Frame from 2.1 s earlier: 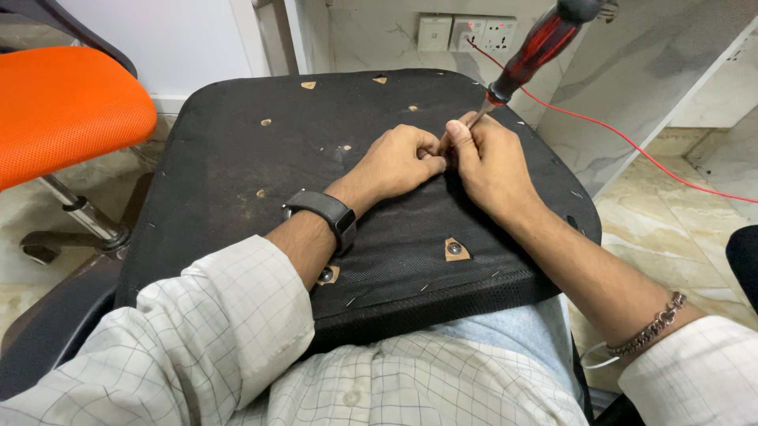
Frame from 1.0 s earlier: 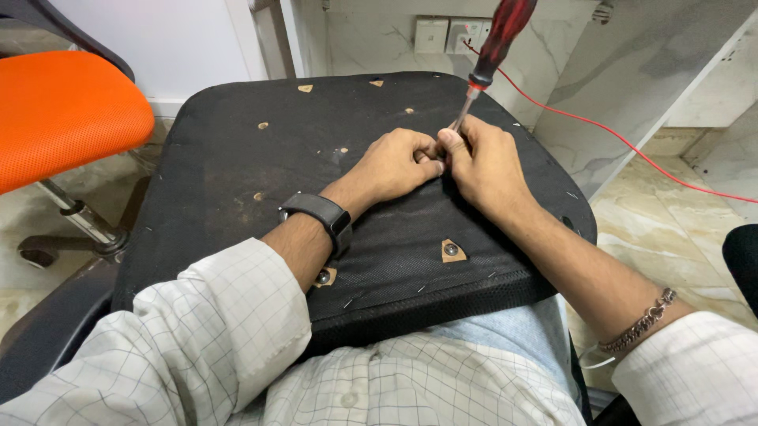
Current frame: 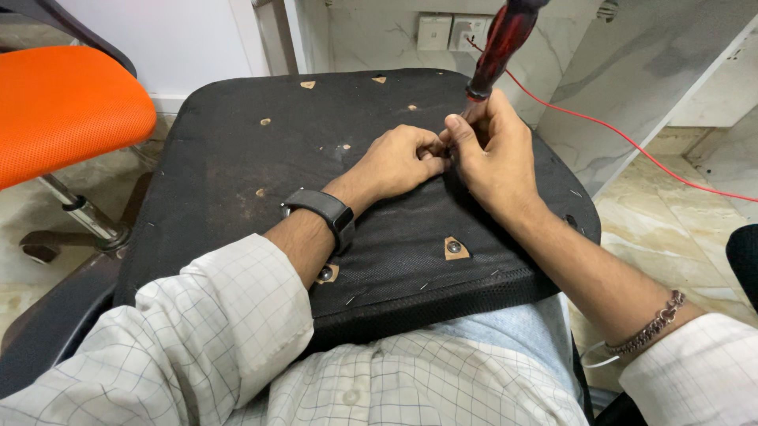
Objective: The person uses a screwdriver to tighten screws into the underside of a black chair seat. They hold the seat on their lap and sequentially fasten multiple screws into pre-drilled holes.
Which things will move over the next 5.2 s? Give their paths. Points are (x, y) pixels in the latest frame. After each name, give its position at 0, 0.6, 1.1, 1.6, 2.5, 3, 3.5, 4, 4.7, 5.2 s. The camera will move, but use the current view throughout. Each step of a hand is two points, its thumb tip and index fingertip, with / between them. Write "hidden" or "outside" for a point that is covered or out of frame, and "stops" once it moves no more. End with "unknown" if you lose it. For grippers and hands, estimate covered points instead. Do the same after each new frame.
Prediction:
red and black screwdriver: (488, 71) (496, 66) (486, 57) (489, 61) (487, 62) (486, 60) (502, 58) (506, 65) (489, 61) (483, 55)
left hand: (446, 164)/(429, 168) (443, 164)/(439, 158) (443, 160)/(442, 153) (440, 160)/(436, 161) (440, 160)/(435, 160) (441, 162)/(431, 163) (441, 160)/(439, 155) (440, 157)/(438, 151) (442, 162)/(443, 150) (442, 159)/(432, 161)
right hand: (454, 118)/(464, 123) (456, 108)/(458, 124) (454, 113)/(459, 126) (457, 115)/(450, 115) (458, 117)/(445, 116) (450, 117)/(458, 128) (465, 109)/(461, 112) (465, 100)/(455, 106) (447, 111)/(458, 132) (451, 112)/(447, 119)

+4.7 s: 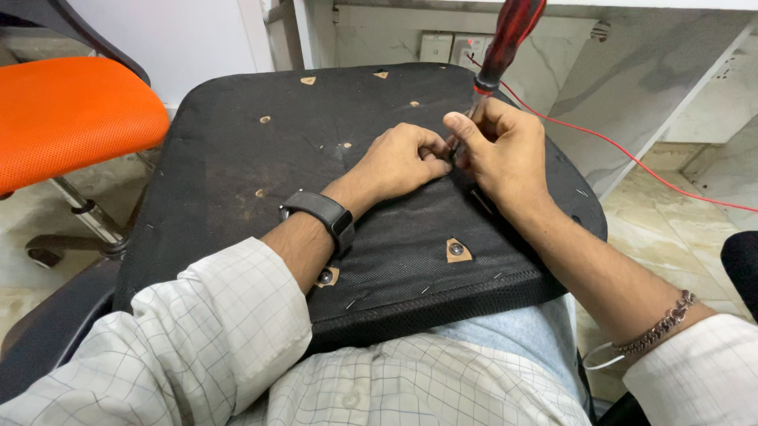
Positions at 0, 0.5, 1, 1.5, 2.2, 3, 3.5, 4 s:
red and black screwdriver: (493, 69) (487, 63) (505, 70) (498, 69) (509, 69) (483, 69) (491, 64) (493, 66)
right hand: (451, 118)/(462, 139) (455, 119)/(451, 126) (457, 118)/(456, 129) (461, 115)/(448, 117) (465, 119)/(453, 116) (449, 127)/(450, 136) (455, 123)/(458, 129) (464, 121)/(454, 117)

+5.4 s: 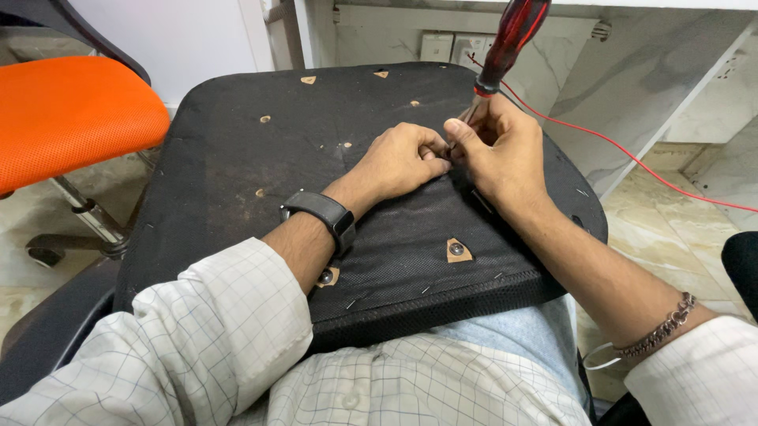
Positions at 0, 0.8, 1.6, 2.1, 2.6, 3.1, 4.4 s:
red and black screwdriver: (494, 71) (483, 68) (480, 80) (473, 75) (445, 84) (446, 180) (548, 90)
left hand: (443, 168)/(443, 160) (443, 167)/(439, 163) (440, 172)/(439, 167) (449, 175)/(441, 165) (455, 181)/(453, 172) (447, 163)/(445, 163) (452, 177)/(450, 168)
right hand: (453, 124)/(466, 131) (456, 128)/(453, 131) (446, 132)/(459, 136) (457, 133)/(450, 131) (467, 137)/(463, 140) (441, 172)/(451, 158) (488, 113)/(475, 139)

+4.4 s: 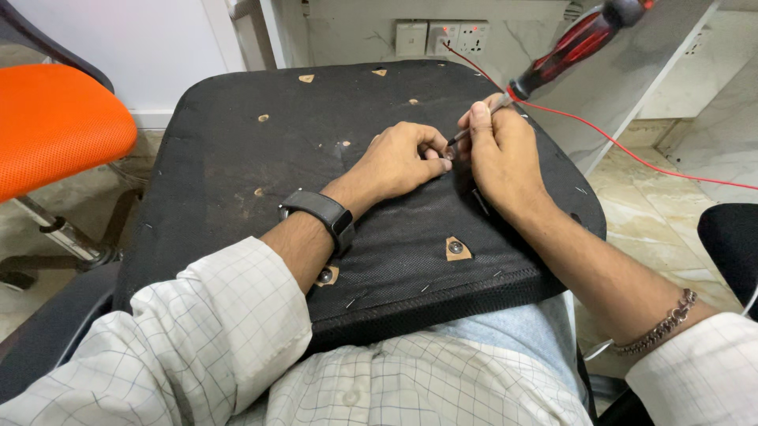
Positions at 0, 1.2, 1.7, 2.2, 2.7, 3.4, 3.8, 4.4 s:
red and black screwdriver: (535, 78) (508, 76) (487, 79) (485, 73) (489, 75) (480, 70) (490, 71) (473, 68)
right hand: (477, 103)/(466, 129) (461, 116)/(461, 134) (447, 132)/(452, 130) (448, 130)/(451, 130) (453, 124)/(458, 125) (452, 127)/(456, 126) (454, 127)/(460, 134) (449, 129)/(455, 139)

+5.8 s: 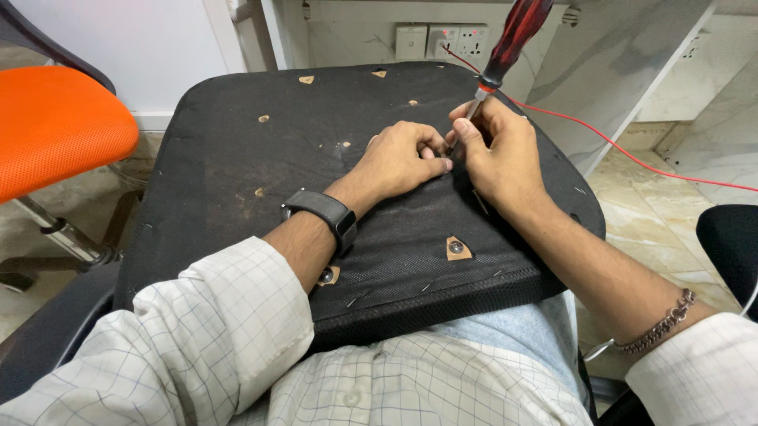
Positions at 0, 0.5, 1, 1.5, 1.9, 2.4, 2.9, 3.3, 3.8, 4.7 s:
red and black screwdriver: (495, 71) (484, 68) (484, 63) (496, 72) (485, 75) (479, 75) (475, 72) (479, 72) stops
right hand: (460, 122)/(455, 119) (454, 126)/(456, 130) (455, 126)/(451, 127) (457, 121)/(451, 126) (445, 129)/(459, 140) (457, 136)/(444, 125) (450, 132)/(450, 139) (451, 134)/(462, 137) (450, 129)/(466, 134) (464, 121)/(454, 119)

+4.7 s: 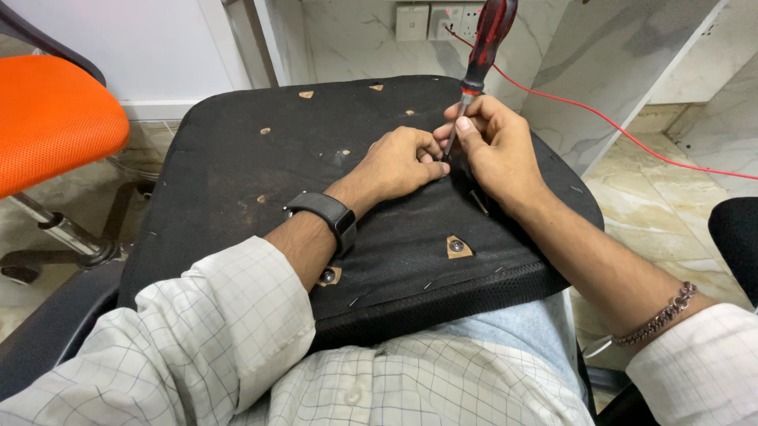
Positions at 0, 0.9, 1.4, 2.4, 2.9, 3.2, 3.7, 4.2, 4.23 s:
right hand: (462, 120)/(452, 119) (448, 129)/(463, 134) (455, 128)/(444, 123) (449, 132)/(448, 128) (453, 129)/(450, 127) (445, 134)/(452, 137) stops

